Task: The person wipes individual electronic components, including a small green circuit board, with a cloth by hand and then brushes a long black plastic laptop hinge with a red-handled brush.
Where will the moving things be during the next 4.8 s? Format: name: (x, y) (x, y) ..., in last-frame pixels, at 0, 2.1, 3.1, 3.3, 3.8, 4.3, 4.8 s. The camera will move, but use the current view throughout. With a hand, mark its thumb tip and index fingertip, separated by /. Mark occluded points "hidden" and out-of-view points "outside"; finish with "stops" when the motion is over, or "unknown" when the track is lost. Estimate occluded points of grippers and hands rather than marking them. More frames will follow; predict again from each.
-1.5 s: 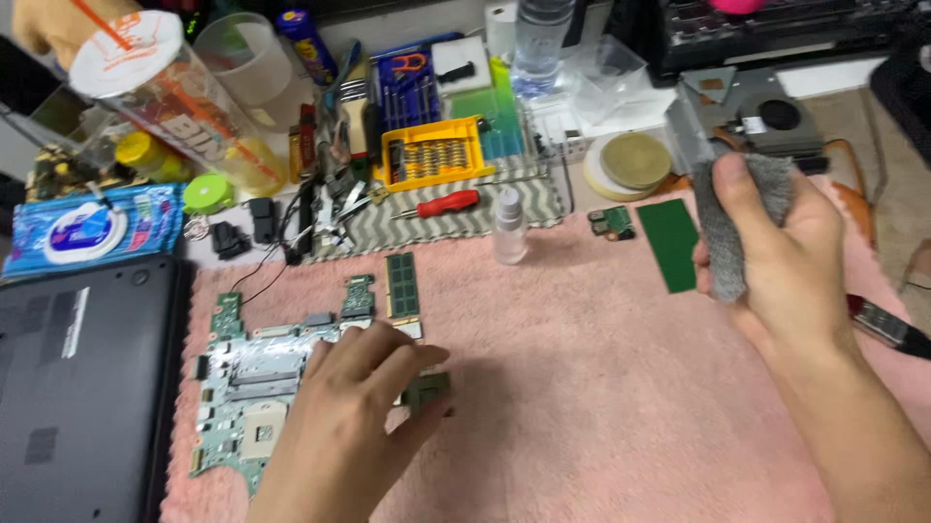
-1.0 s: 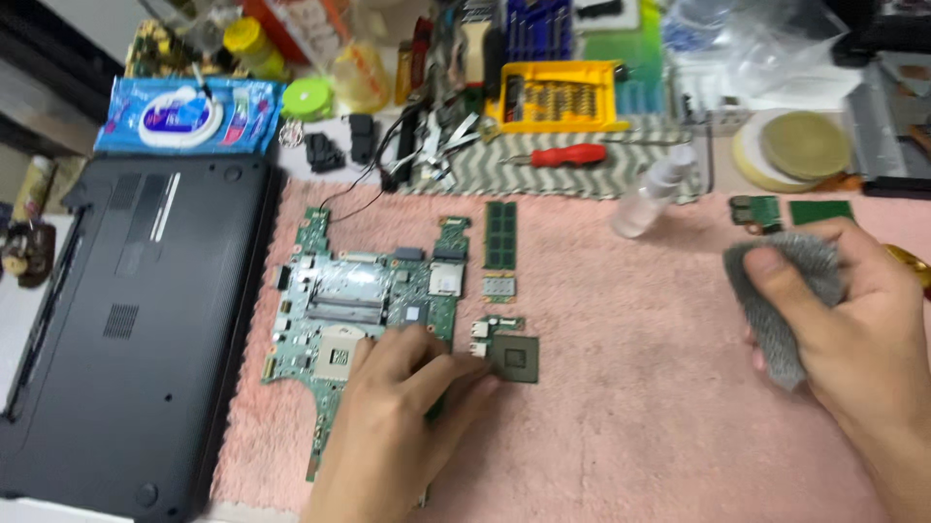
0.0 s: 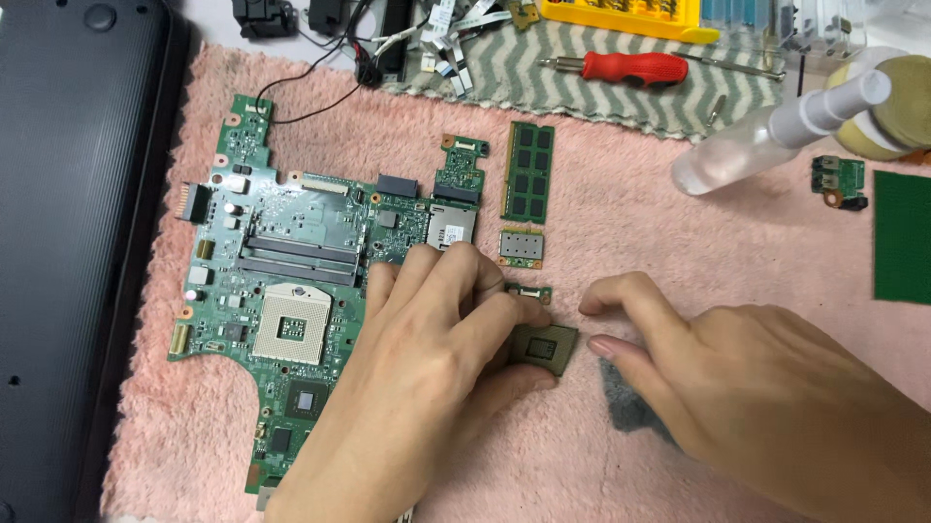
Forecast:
gray cleaning cloth: (631, 401) outside outside outside (839, 392) (848, 406) (908, 451)
small green circuit board with ports: (838, 180) (838, 180) (907, 256) (895, 362) (743, 375) (701, 379) (728, 373)
left hand: (546, 369)/(529, 321) (727, 336)/(726, 334) (898, 282)/outside (927, 403)/outside (793, 422)/(767, 356) (707, 395)/(702, 353) (748, 409)/(743, 335)
right hand: (604, 369)/(603, 323) outside outside outside (790, 379)/(818, 367) (780, 401)/(843, 388) (828, 444)/(914, 436)

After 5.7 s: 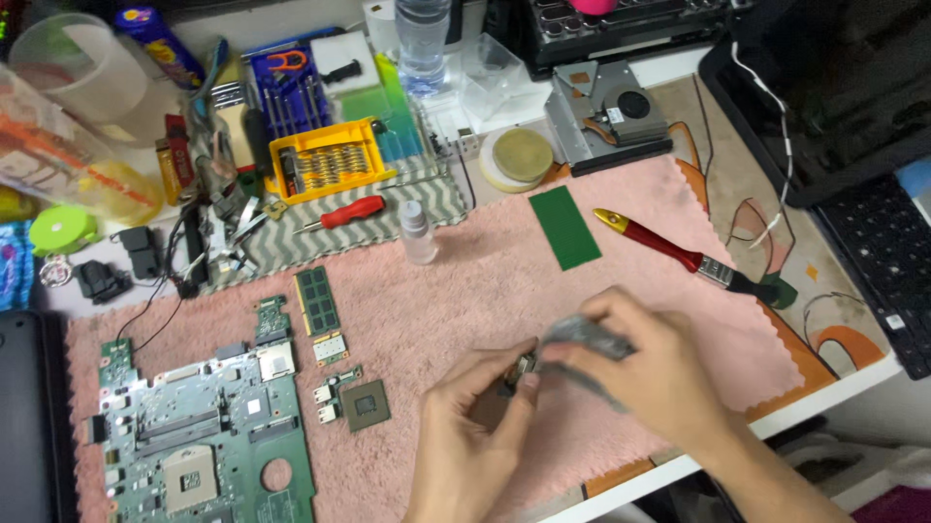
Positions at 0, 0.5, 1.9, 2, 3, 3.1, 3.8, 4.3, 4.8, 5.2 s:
gray cleaning cloth: (585, 349) (583, 365) (538, 343) (539, 342) (559, 328) (576, 306) (565, 274) (622, 337) (599, 371) (562, 366)
small green circuit board with ports: (521, 369) (495, 361) (385, 365) (381, 372) (357, 444) (352, 445) hidden hidden (346, 451) (346, 451)
flat green rectangular touchpad board: (564, 227) (564, 227) (564, 227) (564, 227) (564, 227) (564, 227) (557, 217) (549, 262) (467, 350) (481, 363)
left hand: (535, 379)/(542, 348) (505, 387)/(485, 329) (396, 396)/(376, 353) (389, 404)/(371, 356) (365, 478)/(355, 443) (371, 479)/(356, 446) (508, 399)/(504, 395) (483, 343)/(474, 309) (466, 340)/(479, 313) (446, 344)/(486, 295)
right hand: (546, 364)/(572, 340) (554, 355)/(578, 336) (510, 337)/(535, 328) (510, 336)/(534, 326) (539, 317)/(551, 296) (575, 262)/(575, 263) (558, 253)/(597, 238) (580, 282)/(578, 296) (559, 323)/(545, 262) (530, 348)/(525, 332)

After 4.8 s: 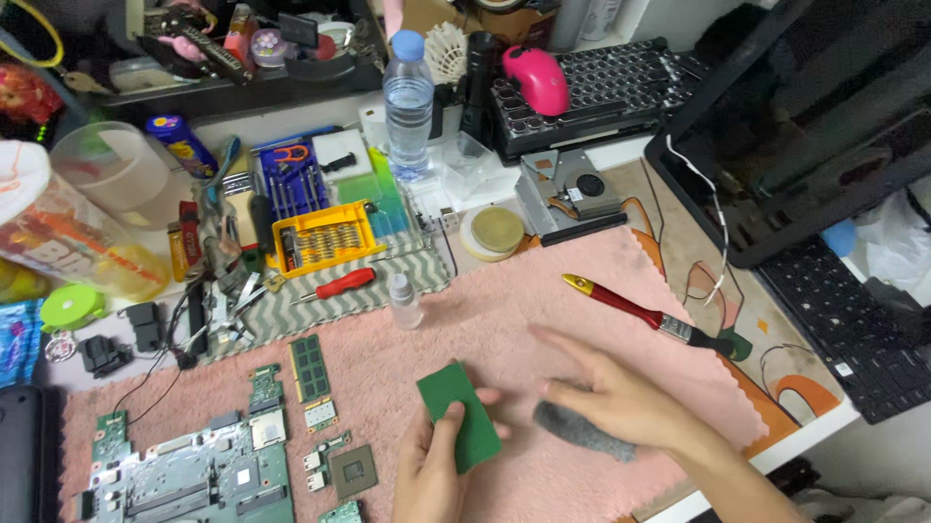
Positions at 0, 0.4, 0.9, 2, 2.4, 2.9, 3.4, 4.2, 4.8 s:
gray cleaning cloth: (582, 431) (545, 426) (508, 392) (520, 399) (521, 410) (515, 415) (497, 421) (522, 377) (577, 387)
flat green rectangular touchpad board: (458, 415) (470, 428) (473, 458) (475, 449) (468, 453) (477, 428) (475, 423) (474, 432) (440, 433)
left hand: (456, 406)/(468, 379) (438, 410)/(474, 361) (417, 416)/(503, 392) (387, 431)/(487, 377) (370, 423)/(492, 376) (388, 421)/(489, 356) (385, 426)/(490, 360) (388, 411)/(486, 362) (408, 413)/(436, 353)
right hand: (542, 386)/(527, 328) (515, 410)/(510, 395) (483, 386)/(508, 372) (487, 387)/(515, 377) (488, 413)/(511, 395) (477, 415)/(504, 393) (460, 434)/(484, 401) (491, 370)/(516, 359) (562, 356)/(574, 352)

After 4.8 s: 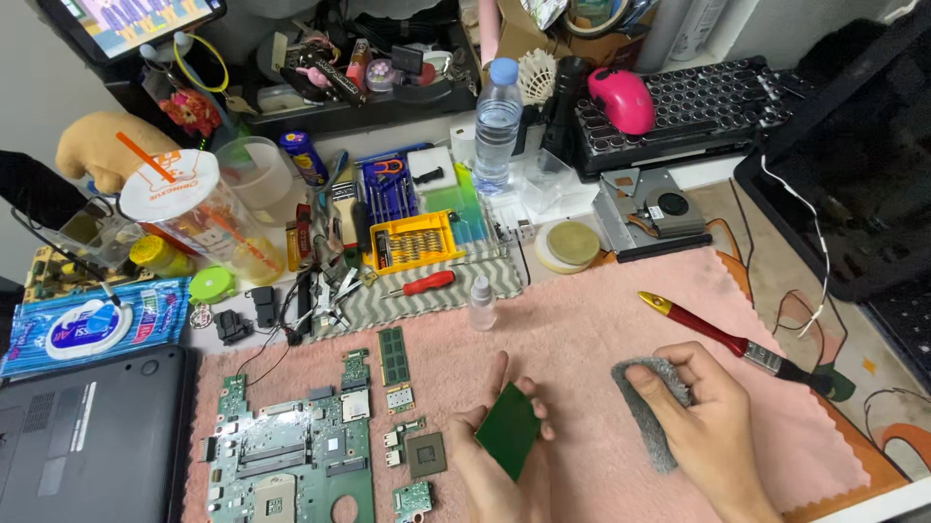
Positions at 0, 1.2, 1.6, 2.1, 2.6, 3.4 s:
gray cleaning cloth: (649, 404) (580, 414) (567, 408) (604, 380) (651, 373) (608, 381)
flat green rectangular touchpad board: (508, 430) (587, 385) (584, 383) (558, 405) (522, 469) outside
left hand: (478, 408)/(507, 356) (572, 442)/(563, 369) (570, 460)/(553, 374) (552, 432)/(540, 382) (487, 473)/(488, 429) outside/(414, 517)
right hand: (634, 371)/(647, 368) (553, 419)/(576, 398) (555, 412)/(571, 393) (574, 363)/(594, 357) (629, 341)/(650, 338) (578, 353)/(591, 346)

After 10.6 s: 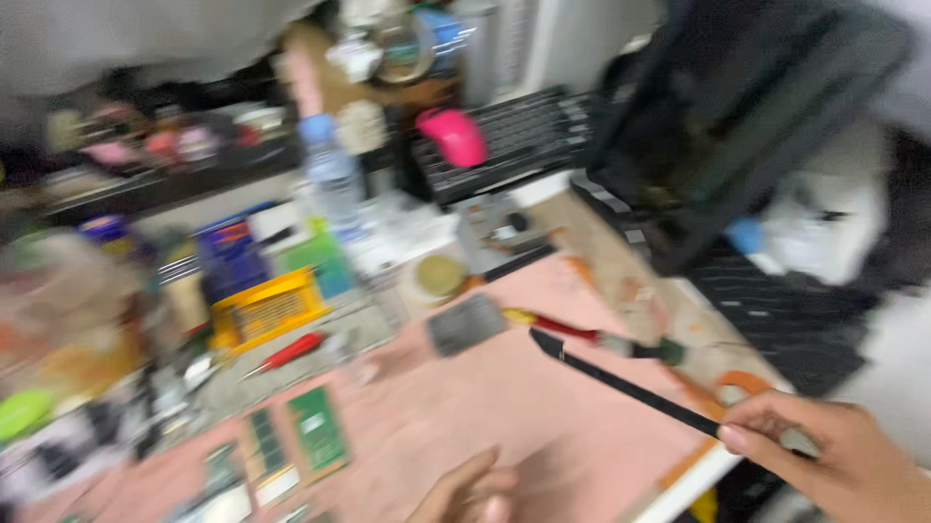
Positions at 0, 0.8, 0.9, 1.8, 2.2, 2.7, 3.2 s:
long black plastic laptop hinge cover: (628, 388) (461, 479) (462, 475) (477, 432) (481, 425) (470, 410) (470, 402)
red-handled brush: (591, 336) (597, 331) (603, 333) (618, 413) outside (546, 503) (555, 518)
left hand: outside/(491, 454) outside unknown
right hand: (731, 440)/(723, 433) (602, 338)/(601, 312) (607, 345)/(611, 315) (549, 441)/(543, 432) (433, 520)/(432, 502) (444, 497)/(442, 489) (450, 490)/(448, 487)

